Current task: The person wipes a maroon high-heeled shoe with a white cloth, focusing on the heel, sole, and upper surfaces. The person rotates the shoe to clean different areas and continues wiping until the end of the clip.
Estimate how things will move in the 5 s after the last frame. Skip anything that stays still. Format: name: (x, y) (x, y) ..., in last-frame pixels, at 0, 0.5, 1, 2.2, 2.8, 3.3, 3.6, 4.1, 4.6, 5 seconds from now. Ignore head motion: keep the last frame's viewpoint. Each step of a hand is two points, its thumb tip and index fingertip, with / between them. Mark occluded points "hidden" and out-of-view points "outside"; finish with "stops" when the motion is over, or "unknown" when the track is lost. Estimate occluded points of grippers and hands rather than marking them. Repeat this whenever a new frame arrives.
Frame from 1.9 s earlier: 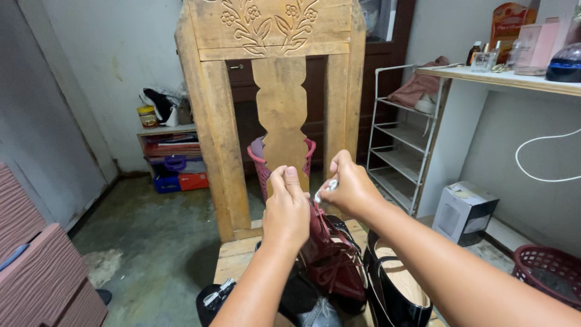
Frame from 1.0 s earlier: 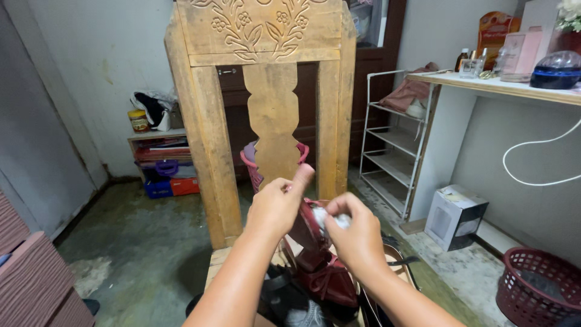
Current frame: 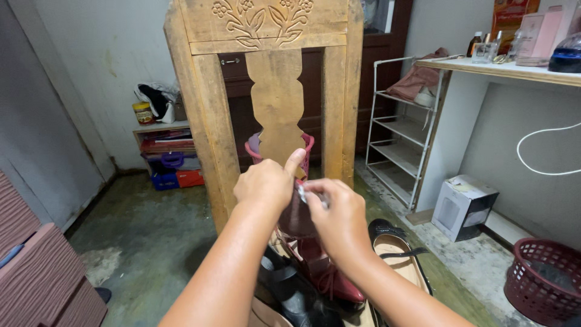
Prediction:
maroon high-heeled shoe: (300, 223) (298, 225) (298, 224) (278, 218) (294, 232) (289, 231) (288, 229) (289, 232) stops
white cloth: (306, 193) (303, 196) (299, 191) (306, 237) (319, 210) (319, 239) (313, 221) (314, 231) stops
left hand: (302, 151)/(275, 183) (287, 154)/(271, 182) (288, 159)/(279, 182) (259, 155)/(251, 157) (274, 172)/(268, 149) (266, 181)/(264, 184) (270, 174)/(270, 171) (265, 177)/(254, 155) (270, 175)/(262, 154) (271, 177)/(267, 156)
right hand: (309, 195)/(308, 189) (308, 195)/(306, 189) (305, 189)/(302, 183) (298, 226)/(297, 224) (312, 206)/(323, 197) (316, 247)/(316, 226) (317, 229)/(318, 214) (314, 230)/(313, 217) (314, 237)/(313, 227) (322, 234)/(317, 219)

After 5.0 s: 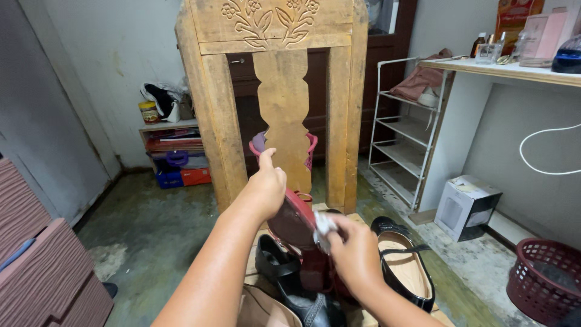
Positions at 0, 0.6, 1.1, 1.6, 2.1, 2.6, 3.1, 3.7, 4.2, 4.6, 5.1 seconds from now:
white cloth: (323, 228) (326, 238) (324, 231) (323, 226) (312, 221) (317, 240) (329, 249) (331, 234) (331, 237) (319, 214) (318, 216)
left hand: (279, 175)/(275, 154) (278, 172)/(266, 150) (274, 172)/(265, 154) (277, 176)/(267, 151) (270, 181)/(259, 156) (267, 179)/(255, 156) (281, 173)/(269, 151) stops
right hand: (330, 231)/(324, 216) (329, 239)/(322, 218) (333, 232)/(323, 215) (334, 234)/(318, 214) (328, 232)/(311, 209) (317, 247)/(318, 229) (328, 250)/(323, 240) (334, 235)/(322, 220) (335, 240)/(322, 220) (330, 222)/(317, 196) (332, 226)/(318, 201)

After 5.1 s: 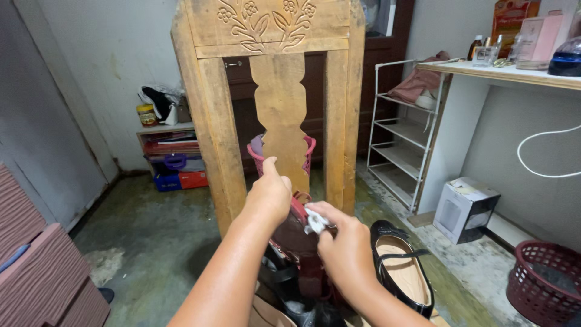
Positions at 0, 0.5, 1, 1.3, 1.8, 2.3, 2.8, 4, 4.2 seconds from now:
maroon high-heeled shoe: (298, 237) (297, 235) (297, 237) (298, 237) (294, 239) (284, 235) (291, 238) (295, 234) (300, 236)
white cloth: (315, 222) (310, 214) (316, 220) (325, 249) (329, 258) (304, 229) (317, 227) (307, 211) (323, 229)
left hand: (281, 180)/(268, 158) (279, 180)/(268, 159) (281, 180)/(268, 158) (279, 180)/(266, 159) (272, 185)/(259, 162) (265, 185)/(256, 164) (274, 179)/(261, 157) (277, 178)/(265, 157) (280, 180)/(266, 157)
right hand: (329, 231)/(314, 206) (325, 225)/(309, 204) (328, 230)/(313, 207) (329, 255)/(321, 234) (336, 263)/(321, 246) (312, 237)/(307, 214) (323, 246)/(323, 217) (309, 227)/(306, 208) (323, 236)/(320, 222)

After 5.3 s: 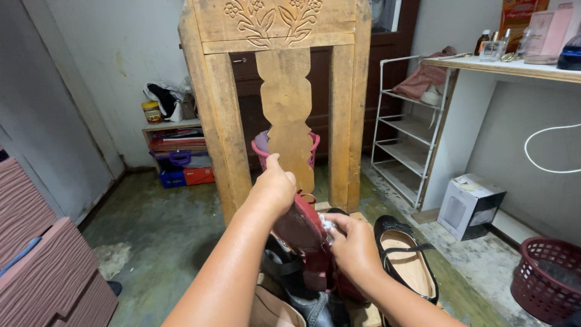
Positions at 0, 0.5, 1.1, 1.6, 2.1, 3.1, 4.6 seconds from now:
white cloth: (327, 227) (322, 222) (327, 233) (326, 235) (327, 227) (319, 211) (317, 208)
left hand: (285, 175)/(272, 153) (283, 176)/(269, 156) (282, 173)/(269, 155) (283, 174)/(270, 154) (284, 175)/(270, 155) (285, 174)/(277, 156) (286, 174)/(286, 163)
right hand: (326, 224)/(319, 215) (324, 232)/(325, 212) (331, 244)/(328, 227) (328, 243)/(328, 237) (338, 244)/(329, 222) (331, 222)/(322, 203) (329, 219)/(318, 201)

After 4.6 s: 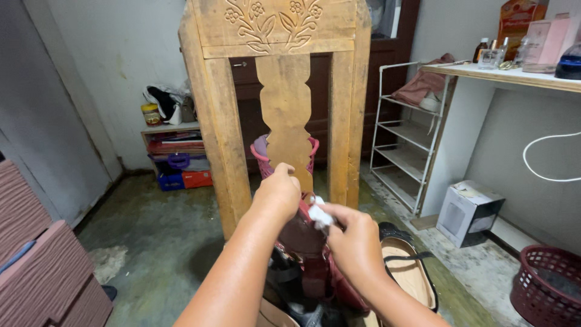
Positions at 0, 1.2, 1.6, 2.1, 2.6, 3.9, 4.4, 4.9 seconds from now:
white cloth: (320, 213) (321, 221) (321, 223) (325, 229) (330, 239) (332, 246) stops
right hand: (332, 226)/(321, 207) (335, 241)/(325, 211) (337, 243)/(327, 215) (339, 244)/(330, 215) (342, 250)/(331, 227) (337, 247)/(330, 229) (335, 247)/(329, 231) (330, 256)/(334, 231)

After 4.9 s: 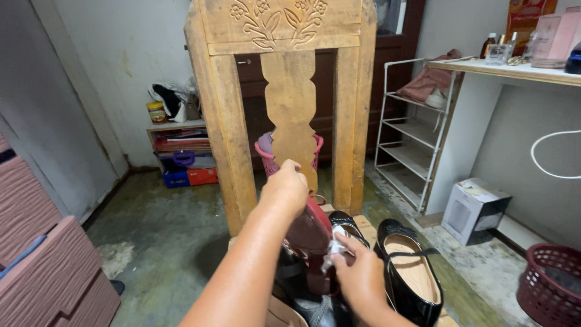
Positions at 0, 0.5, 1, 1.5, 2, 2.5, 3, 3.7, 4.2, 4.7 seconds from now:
white cloth: (335, 246) (334, 238) (339, 241) (331, 207) (336, 216) (341, 236) (331, 226) (332, 242) (335, 254) (326, 217)
left hand: (296, 176)/(295, 166) (295, 177)/(296, 167) (298, 177)/(297, 167) (296, 178)/(295, 168) (295, 177)/(294, 167) (297, 176)/(296, 166) (293, 173)/(290, 166) (290, 176)/(290, 167) (295, 175)/(291, 163) (300, 176)/(279, 185)
right hand: (332, 253)/(336, 228) (335, 240)/(336, 226) (337, 255)/(342, 232) (330, 224)/(330, 213) (330, 223)/(339, 188) (338, 232)/(343, 231) (336, 233)/(327, 208) (336, 243)/(331, 225) (335, 257)/(335, 240) (325, 218)/(328, 206)

